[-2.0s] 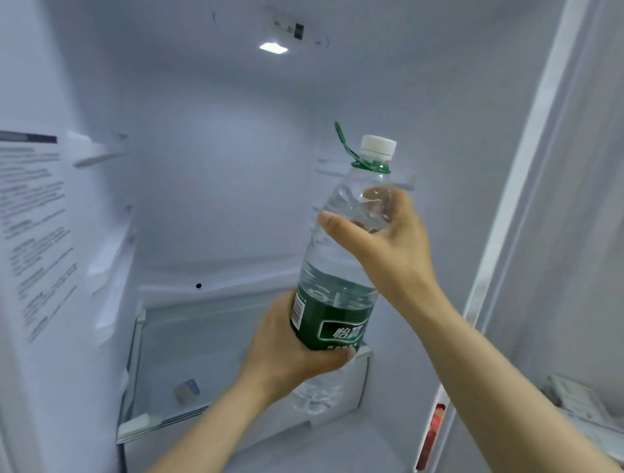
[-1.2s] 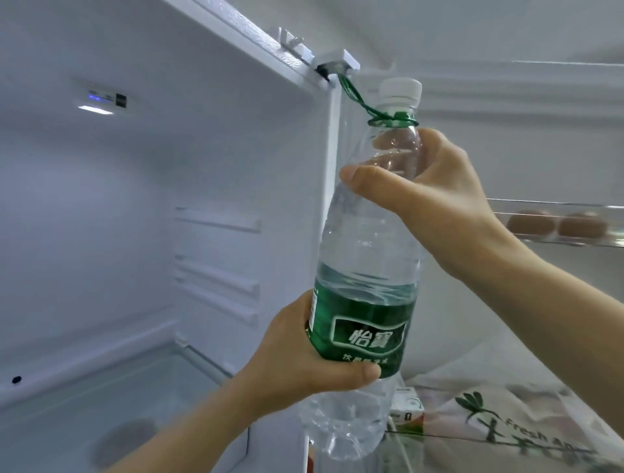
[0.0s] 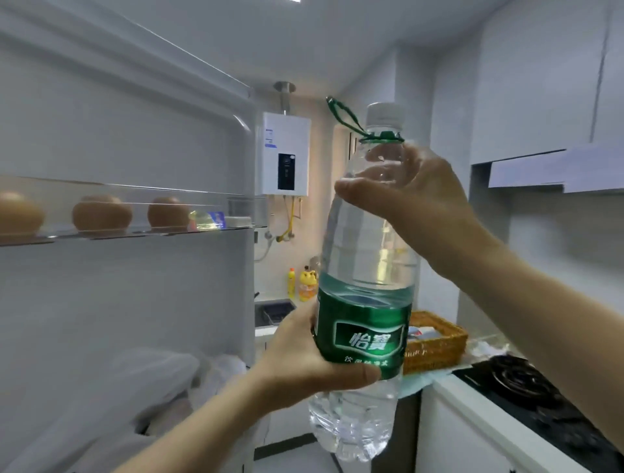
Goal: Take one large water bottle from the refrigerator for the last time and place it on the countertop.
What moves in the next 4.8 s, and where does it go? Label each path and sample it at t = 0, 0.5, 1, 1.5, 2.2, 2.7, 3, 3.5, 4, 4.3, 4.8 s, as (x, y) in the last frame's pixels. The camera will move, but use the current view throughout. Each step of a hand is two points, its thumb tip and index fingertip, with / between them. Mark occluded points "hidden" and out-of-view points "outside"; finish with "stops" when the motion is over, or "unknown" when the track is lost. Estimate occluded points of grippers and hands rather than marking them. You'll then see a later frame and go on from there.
large clear water bottle with green label: (367, 283) (560, 362) outside outside outside outside outside outside outside outside outside
left hand: (372, 369)/(362, 311) outside/(550, 388) outside outside outside outside outside outside outside outside outside
right hand: (337, 178)/(363, 147) (521, 217)/(562, 184) outside outside outside outside outside outside outside outside outside

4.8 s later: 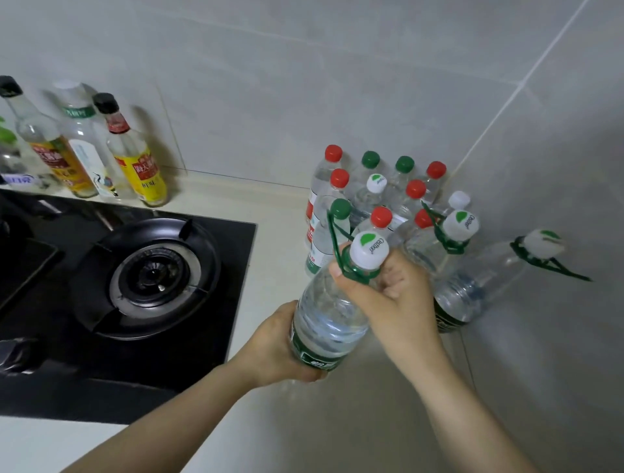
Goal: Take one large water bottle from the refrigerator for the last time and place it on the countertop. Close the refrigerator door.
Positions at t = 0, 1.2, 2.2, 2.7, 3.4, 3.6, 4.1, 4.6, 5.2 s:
large clear water bottle with green label: (333, 314) (343, 265) (347, 262) (354, 271) (354, 271) (354, 271) hidden hidden hidden
left hand: (323, 371)/(319, 320) (339, 312)/(331, 287) (340, 308)/(326, 281) (312, 297)/(299, 264) (95, 315)/(31, 252) outside unknown
right hand: (329, 270)/(339, 260) (340, 223)/(349, 210) (347, 224)/(363, 205) (375, 260)/(398, 227) (227, 245)/(214, 200) outside unknown

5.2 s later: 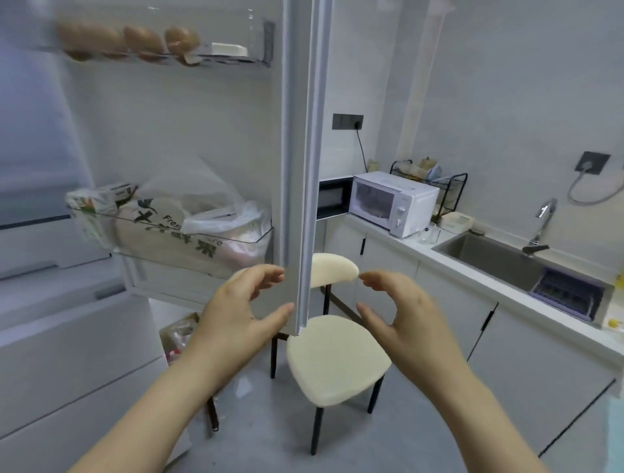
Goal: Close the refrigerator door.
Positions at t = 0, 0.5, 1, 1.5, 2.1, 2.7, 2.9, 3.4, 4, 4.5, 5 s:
white refrigerator door: (190, 132) (190, 132) (190, 132) (190, 132) (190, 132) outside outside outside outside outside outside
left hand: (291, 307)/(287, 272) (265, 267)/(257, 236) (255, 282)/(247, 246) (175, 323)/(167, 279) outside outside outside outside outside outside outside
right hand: (359, 306)/(356, 275) (327, 272)/(322, 253) (330, 265)/(325, 243) (289, 253)/(285, 225) (96, 327)/(82, 266) outside outside outside outside outside outside

